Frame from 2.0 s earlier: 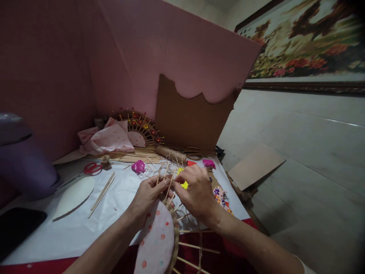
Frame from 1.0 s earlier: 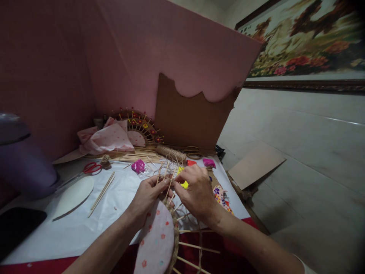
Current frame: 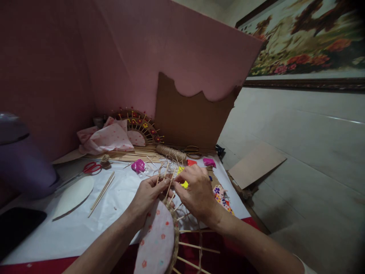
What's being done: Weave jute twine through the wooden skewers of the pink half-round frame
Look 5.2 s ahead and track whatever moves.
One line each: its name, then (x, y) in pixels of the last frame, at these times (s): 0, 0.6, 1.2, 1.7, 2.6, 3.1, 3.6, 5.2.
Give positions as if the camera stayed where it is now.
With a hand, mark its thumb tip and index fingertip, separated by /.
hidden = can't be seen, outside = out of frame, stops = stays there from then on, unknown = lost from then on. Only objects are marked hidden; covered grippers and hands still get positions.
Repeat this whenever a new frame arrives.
pink half-round frame with wooden skewers: (162, 234) (162, 234) (163, 234) (163, 234) (163, 234) (163, 234) (161, 231) (150, 196)
strand of jute twine: (200, 233) (200, 233) (201, 233) (201, 233) (201, 233) (200, 232) (197, 217) (182, 191)
left hand: (171, 179)/(172, 186) (171, 179)/(172, 185) (171, 180)/(172, 186) (171, 180)/(172, 186) (171, 180)/(172, 186) (172, 179)/(172, 185) (166, 174)/(170, 182) (127, 159)/(133, 160)
right hand: (177, 181)/(177, 186) (177, 182)/(178, 186) (177, 182)/(177, 185) (177, 182)/(177, 185) (178, 182)/(177, 185) (176, 182)/(176, 185) (199, 169)/(192, 167) (210, 181)/(208, 180)

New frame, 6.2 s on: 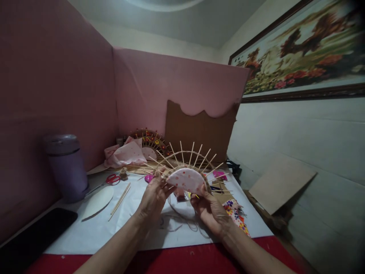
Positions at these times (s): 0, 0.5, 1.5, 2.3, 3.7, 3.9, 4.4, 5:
pink half-round frame with wooden skewers: (186, 174) (191, 175) hidden (193, 175) stops
left hand: (162, 173)/(166, 168) (175, 184)/(174, 183) (162, 176)/(161, 177) (164, 176)/(163, 179) stops

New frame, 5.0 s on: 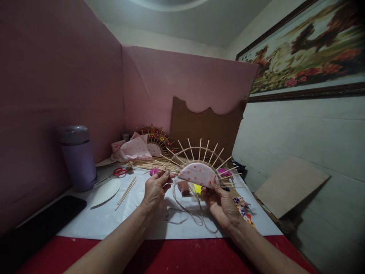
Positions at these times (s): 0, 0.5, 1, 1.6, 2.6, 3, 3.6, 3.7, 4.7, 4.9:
pink half-round frame with wooden skewers: (198, 169) (199, 169) (200, 170) (199, 170) (200, 170) (200, 170) (200, 169) (200, 169) (189, 172) (183, 166)
left hand: (171, 171)/(170, 174) (171, 170)/(169, 173) (172, 174)/(170, 174) (172, 170)/(170, 174) (170, 170)/(166, 171) (168, 171)/(164, 173) (168, 172)/(165, 171) (168, 171)/(164, 171) (182, 178)/(183, 179) (174, 174)/(175, 175)
right hand: (211, 181)/(212, 180) (211, 181)/(214, 179) (212, 180)/(214, 180) (212, 180)/(213, 180) (212, 180)/(213, 177) (211, 180)/(214, 179) (212, 179)/(215, 178) (212, 179)/(214, 179) (202, 184)/(196, 188) (202, 189)/(202, 200)

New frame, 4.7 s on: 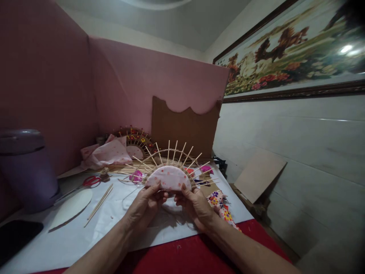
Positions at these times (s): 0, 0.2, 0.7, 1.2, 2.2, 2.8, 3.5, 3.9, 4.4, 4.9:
pink half-round frame with wooden skewers: (169, 174) (163, 168) (166, 173) (166, 173) (168, 175) (165, 173) (165, 173) (164, 173) (161, 171) (159, 170)
strand of jute twine: (173, 213) (174, 214) (184, 213) stops
left hand: (162, 181)/(164, 181) (154, 178)/(155, 178) (157, 181)/(158, 178) (158, 182)/(159, 180) (161, 183)/(161, 179) (158, 181)/(158, 179) (157, 182)/(157, 179) (157, 181)/(157, 178) (155, 179)/(154, 175) (152, 179)/(152, 175)
right hand: (182, 185)/(177, 189) (182, 190)/(183, 201) (202, 173)/(199, 162) (202, 172)/(201, 165) (207, 173)/(208, 165) (215, 176)/(207, 181) (215, 178)/(208, 181) (217, 174)/(208, 180) (205, 174)/(200, 182) (198, 177)/(198, 176)

